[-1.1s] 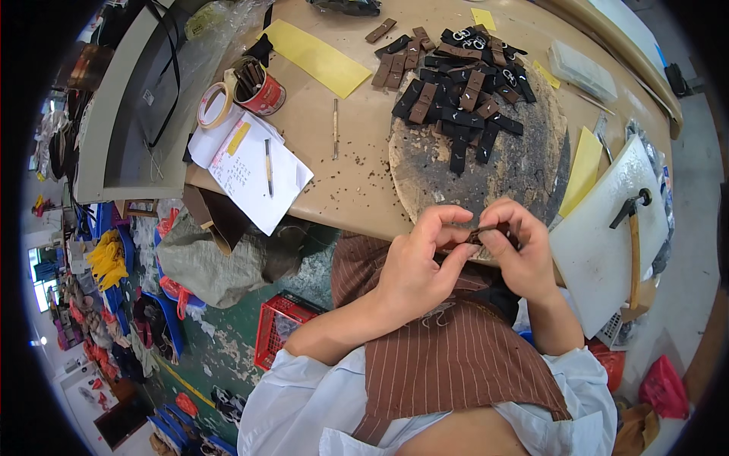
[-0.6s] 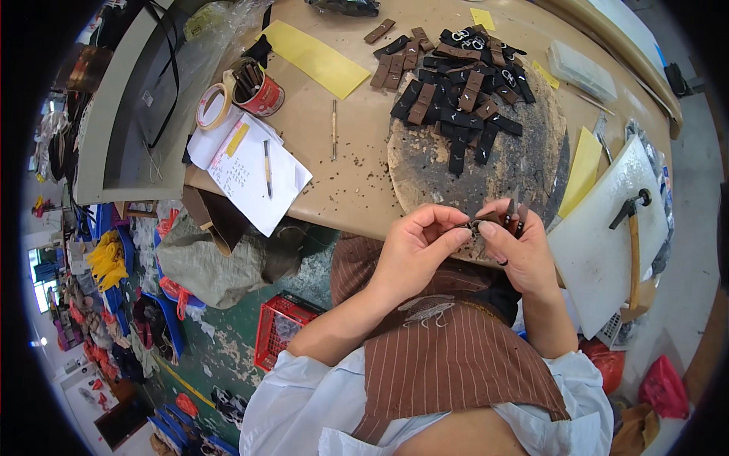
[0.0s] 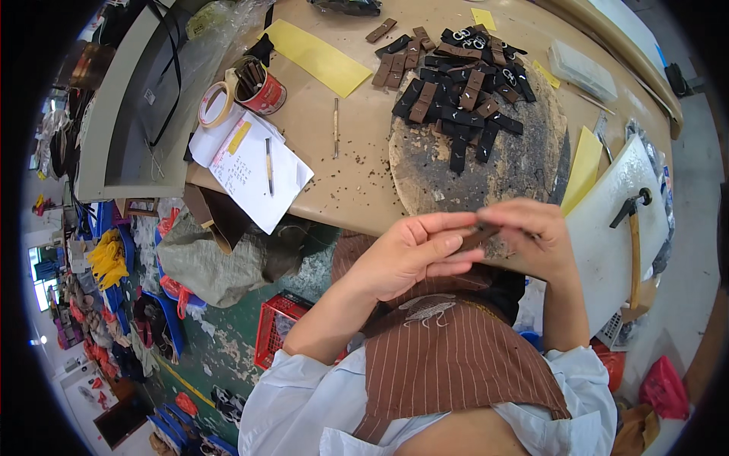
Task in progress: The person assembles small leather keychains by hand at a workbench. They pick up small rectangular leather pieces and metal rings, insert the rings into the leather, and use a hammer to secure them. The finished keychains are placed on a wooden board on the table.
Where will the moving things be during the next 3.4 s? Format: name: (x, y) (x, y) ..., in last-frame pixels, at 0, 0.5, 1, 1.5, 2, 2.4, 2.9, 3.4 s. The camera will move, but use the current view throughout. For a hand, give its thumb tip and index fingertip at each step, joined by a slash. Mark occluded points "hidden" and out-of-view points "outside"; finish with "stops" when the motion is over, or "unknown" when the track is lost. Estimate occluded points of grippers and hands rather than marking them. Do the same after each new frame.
brown leather keychain strip: (476, 236) (473, 222) (477, 225) (466, 206) (467, 207) (474, 217) (476, 228) (466, 237)
small metal thread snips: (497, 230) (480, 240) (476, 242) (497, 225) (496, 220) (499, 225) (501, 227) (490, 241)
left hand: (454, 236)/(470, 218) (446, 227)/(452, 193) (454, 232)/(460, 197) (445, 216)/(449, 187) (447, 220)/(450, 189) (448, 227)/(457, 195) (453, 234)/(460, 203) (454, 246)/(463, 226)
right hand: (502, 227)/(495, 207) (474, 255)/(483, 240) (469, 255)/(478, 252) (488, 237)/(501, 226) (488, 229)/(505, 223) (508, 237)/(511, 258) (481, 233)/(488, 246) (475, 244)/(488, 250)

